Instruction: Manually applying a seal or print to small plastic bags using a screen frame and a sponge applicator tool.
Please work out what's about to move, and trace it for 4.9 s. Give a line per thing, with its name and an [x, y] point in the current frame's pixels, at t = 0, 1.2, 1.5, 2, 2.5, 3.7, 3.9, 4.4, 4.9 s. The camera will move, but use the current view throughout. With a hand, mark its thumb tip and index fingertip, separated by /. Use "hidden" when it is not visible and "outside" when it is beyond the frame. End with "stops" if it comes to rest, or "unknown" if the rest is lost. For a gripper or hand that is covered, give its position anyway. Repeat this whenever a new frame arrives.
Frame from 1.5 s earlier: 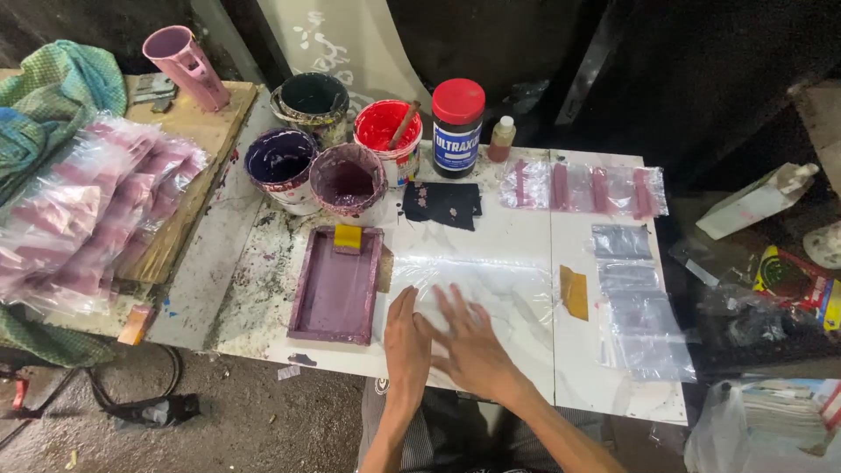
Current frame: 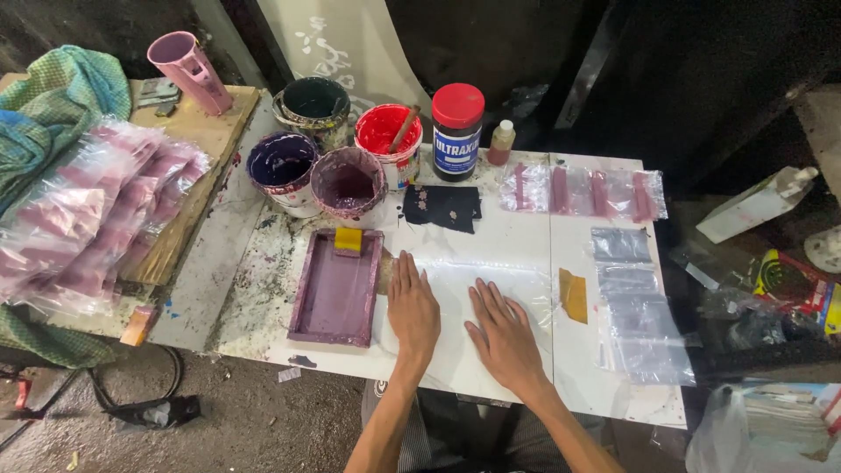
left hand: [425, 276]/[407, 254] [427, 296]/[409, 269] [396, 308]/[380, 271] [400, 312]/[386, 274] [392, 317]/[383, 277] [409, 321]/[409, 284] [413, 321]/[418, 285] [408, 325]/[411, 282] [401, 322]/[399, 281]
right hand: [467, 325]/[470, 289] [467, 322]/[471, 286] [416, 311]/[414, 272] [411, 352]/[395, 311] [425, 326]/[417, 290] [445, 351]/[431, 338] [442, 351]/[431, 314] [436, 334]/[429, 297] [413, 336]/[419, 287]

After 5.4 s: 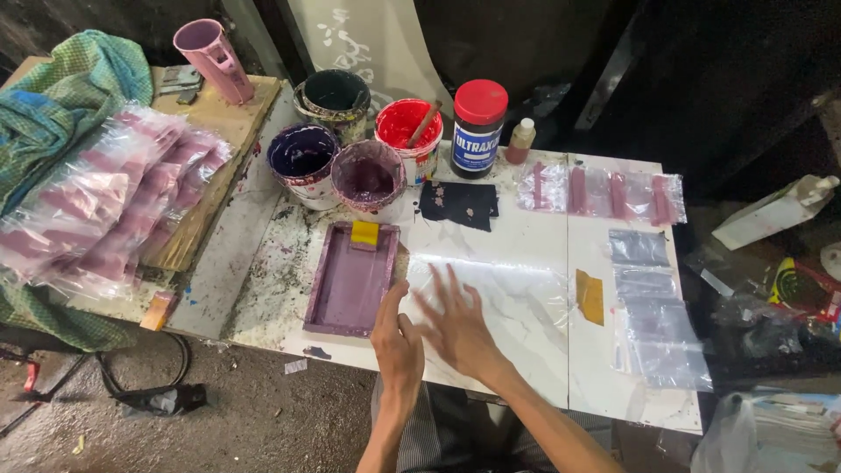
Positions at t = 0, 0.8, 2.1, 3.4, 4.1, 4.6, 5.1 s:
purple screen printing frame: [353, 280] [353, 280] [353, 280] [417, 289] [420, 284] stops
yellow sponge applicator: [365, 235] [365, 235] [365, 235] [424, 242] [427, 237] stops
left hand: [401, 314]/[403, 283] [457, 310]/[453, 281] [376, 260]/[374, 257] [379, 273]/[387, 279] [381, 268]/[382, 265] stops
right hand: [414, 328]/[409, 290] [474, 303]/[480, 270] [429, 308]/[419, 290] [449, 307]/[443, 329] [459, 301]/[457, 287] [456, 317]/[454, 300] [455, 315]/[455, 298]

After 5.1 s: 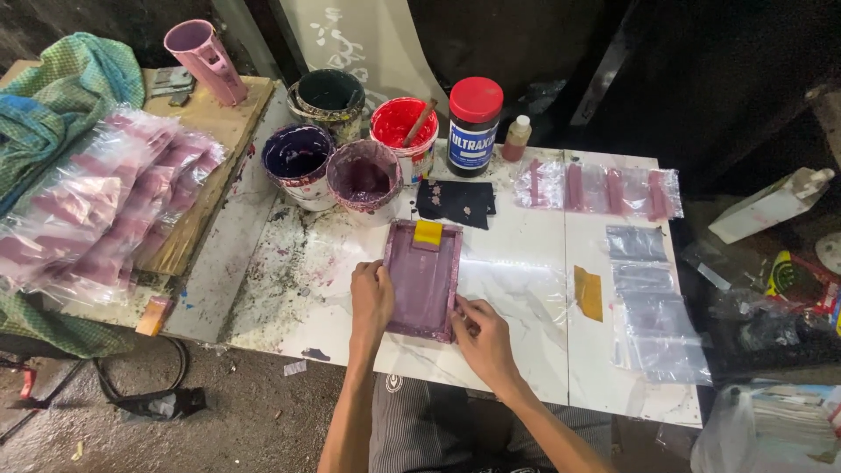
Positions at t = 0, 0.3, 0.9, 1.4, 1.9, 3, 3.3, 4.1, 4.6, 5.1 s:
yellow sponge applicator: [427, 234] [428, 233] [428, 233] [428, 233] [428, 233] [416, 283] [428, 239] [423, 238] [424, 315] [421, 312]
left hand: [379, 269]/[382, 264] [377, 269]/[382, 263] [378, 266]/[386, 260] [377, 271]/[377, 261] [426, 354]/[384, 274] [424, 348]/[385, 279] [423, 345]/[385, 278] [420, 344]/[385, 279] [416, 345]/[384, 279] [423, 338]/[385, 276]
right hand: [455, 314]/[454, 297] [482, 310]/[471, 295] [465, 330]/[451, 322] [474, 323]/[463, 314] [448, 232]/[445, 216] [424, 298]/[418, 293] [430, 244]/[429, 243] [427, 242]/[421, 240] [439, 327]/[426, 320] [426, 331]/[428, 323]

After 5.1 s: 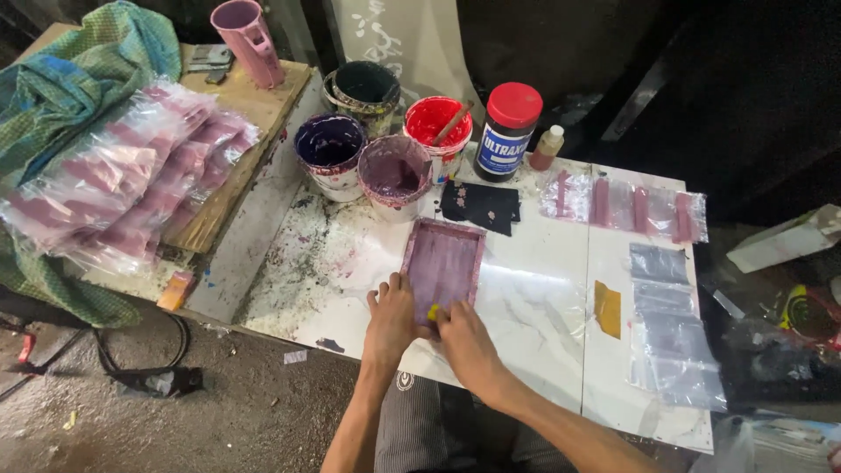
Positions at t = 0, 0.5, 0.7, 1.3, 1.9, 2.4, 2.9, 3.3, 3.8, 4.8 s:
yellow sponge applicator: [436, 313] [442, 246] [430, 291] [433, 300] [433, 310] [436, 310] [430, 304] [448, 243] [429, 296] [425, 281]
left hand: [436, 339]/[403, 274] [433, 345]/[405, 280] [430, 343]/[404, 280] [419, 337]/[404, 282] [427, 335]/[407, 282] [432, 341]/[406, 284] [420, 333]/[403, 286] [430, 340]/[404, 286] [413, 331]/[402, 287] [427, 339]/[405, 287]
right hand: [440, 332]/[442, 324] [443, 249]/[441, 248] [434, 307]/[431, 299] [441, 311]/[437, 311] [445, 326]/[439, 323] [443, 320]/[439, 319] [434, 316]/[432, 314] [452, 246]/[449, 244] [441, 301]/[431, 297] [437, 290]/[427, 284]

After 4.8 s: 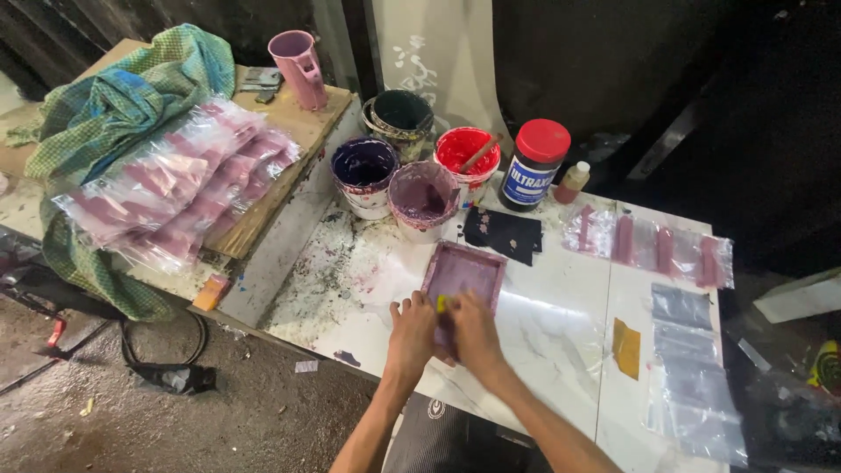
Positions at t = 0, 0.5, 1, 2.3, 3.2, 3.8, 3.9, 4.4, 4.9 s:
yellow sponge applicator: [444, 304] [474, 281] [467, 269] [472, 277] [457, 297] [442, 339] [446, 321] [450, 312] [450, 333]
left hand: [443, 362]/[425, 307] [445, 364]/[426, 308] [437, 359]/[427, 309] [438, 362]/[426, 312] [432, 352]/[428, 312] [427, 337]/[425, 307] [428, 352]/[425, 311] [444, 359]/[428, 312] [420, 322]/[427, 311]
right hand: [456, 313]/[446, 307] [477, 288]/[474, 287] [473, 275]/[467, 271] [473, 279]/[473, 284] [465, 305]/[457, 305] [457, 350]/[451, 354] [462, 340]/[454, 329] [463, 320]/[455, 315] [449, 347]/[449, 344]

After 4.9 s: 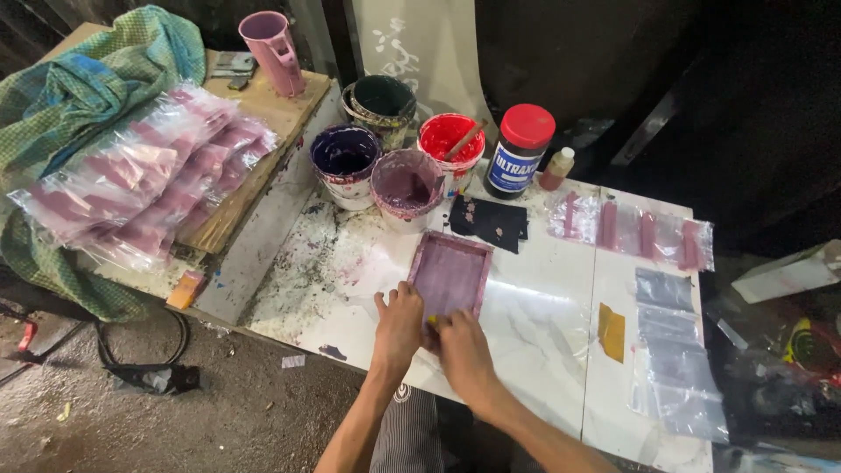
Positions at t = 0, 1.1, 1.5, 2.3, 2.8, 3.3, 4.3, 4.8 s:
yellow sponge applicator: [436, 323] [435, 320] [453, 256] [460, 244] stops
left hand: [406, 313]/[413, 301] [425, 342]/[412, 299] [425, 352]/[412, 302] [420, 330]/[408, 296] [412, 287]/[411, 283] stops
right hand: [435, 337]/[436, 335] [444, 338]/[439, 335] [454, 258]/[454, 258] [500, 263]/[492, 256] [490, 317]/[490, 300] stops

